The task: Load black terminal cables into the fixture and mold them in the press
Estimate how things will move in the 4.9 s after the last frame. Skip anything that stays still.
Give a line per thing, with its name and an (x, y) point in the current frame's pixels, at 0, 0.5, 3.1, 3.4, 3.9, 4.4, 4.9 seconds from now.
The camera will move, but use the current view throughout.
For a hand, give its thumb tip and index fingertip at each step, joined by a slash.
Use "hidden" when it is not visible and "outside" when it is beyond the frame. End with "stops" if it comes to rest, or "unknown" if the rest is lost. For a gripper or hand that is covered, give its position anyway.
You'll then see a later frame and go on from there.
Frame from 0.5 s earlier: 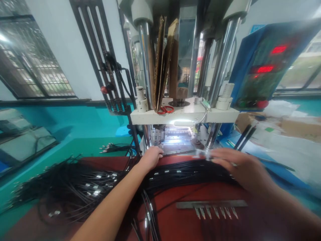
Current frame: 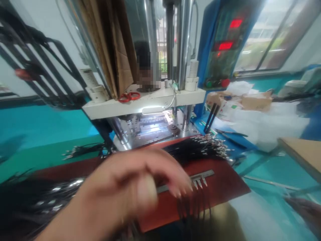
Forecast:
metal fixture bar with pins: (193, 179) (193, 179) (150, 122) stops
bunch of black terminal cables: hidden (187, 224) hidden (151, 146) (153, 141) (155, 142) (156, 142)

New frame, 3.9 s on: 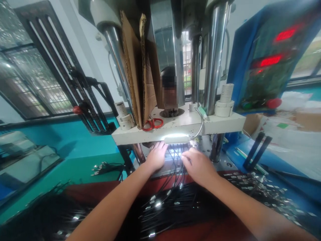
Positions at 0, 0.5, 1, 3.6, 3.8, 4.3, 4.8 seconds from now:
right hand: (184, 155)/(183, 162) (193, 156)/(190, 160) (193, 157)/(190, 162) (182, 147)/(181, 146) (180, 146)/(180, 146) (178, 146)/(180, 147) (177, 147)/(177, 145)

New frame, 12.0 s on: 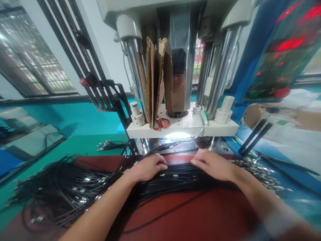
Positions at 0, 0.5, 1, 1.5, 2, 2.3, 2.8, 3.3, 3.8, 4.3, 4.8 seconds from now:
bunch of black terminal cables: (178, 167) (175, 163) (176, 162) (176, 159) (176, 162) (176, 163) (176, 163) (176, 164) (176, 166) (174, 161) (179, 158)
left hand: (167, 167)/(167, 168) (166, 165)/(166, 163) (165, 165)/(166, 163) (164, 170)/(164, 166) (163, 170)/(164, 170) (163, 173)/(163, 170) (162, 173)/(161, 172) (161, 172)/(160, 172) (165, 175)/(161, 174) (164, 170)/(161, 172) (161, 166)/(159, 169)
right hand: (193, 161)/(195, 168) (184, 160)/(187, 166) (185, 161)/(185, 162) (196, 157)/(190, 157) (190, 161)/(189, 164) (191, 161)/(190, 165) (192, 162)/(190, 165) (191, 162)/(190, 165) (189, 165)/(188, 166) (188, 167)/(186, 157) (222, 149)/(213, 143)

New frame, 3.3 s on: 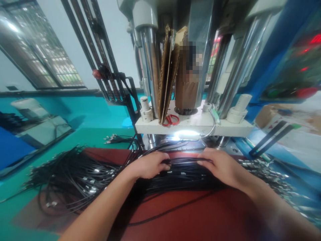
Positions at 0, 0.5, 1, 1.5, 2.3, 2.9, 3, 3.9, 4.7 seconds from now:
bunch of black terminal cables: (183, 161) (184, 163) (181, 158) (187, 155) (207, 169) (206, 165) (207, 164) (208, 155) (218, 146)
left hand: (169, 168)/(167, 168) (172, 171)/(168, 170) (173, 166)/(168, 168) (171, 162)/(167, 165) (221, 190)/(223, 185) (216, 190)/(220, 187) (214, 184)/(220, 181) (207, 172)/(206, 164) (216, 162)/(210, 157)
right hand: (200, 160)/(198, 163) (198, 163)/(196, 164) (196, 165)/(194, 154) (233, 149)/(223, 143) outside (230, 153)/(210, 124) (224, 143)/(206, 133) (213, 133)/(214, 136) (205, 128)/(204, 131)

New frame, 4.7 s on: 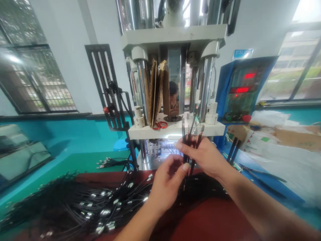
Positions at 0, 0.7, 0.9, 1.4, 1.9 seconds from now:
bunch of black terminal cables: (188, 155) (186, 160) (186, 160) (186, 167) (189, 172)
left hand: (187, 166)/(186, 164) (185, 170)/(178, 174) (185, 174)/(182, 172) (185, 204)/(184, 195) (191, 193)/(200, 192)

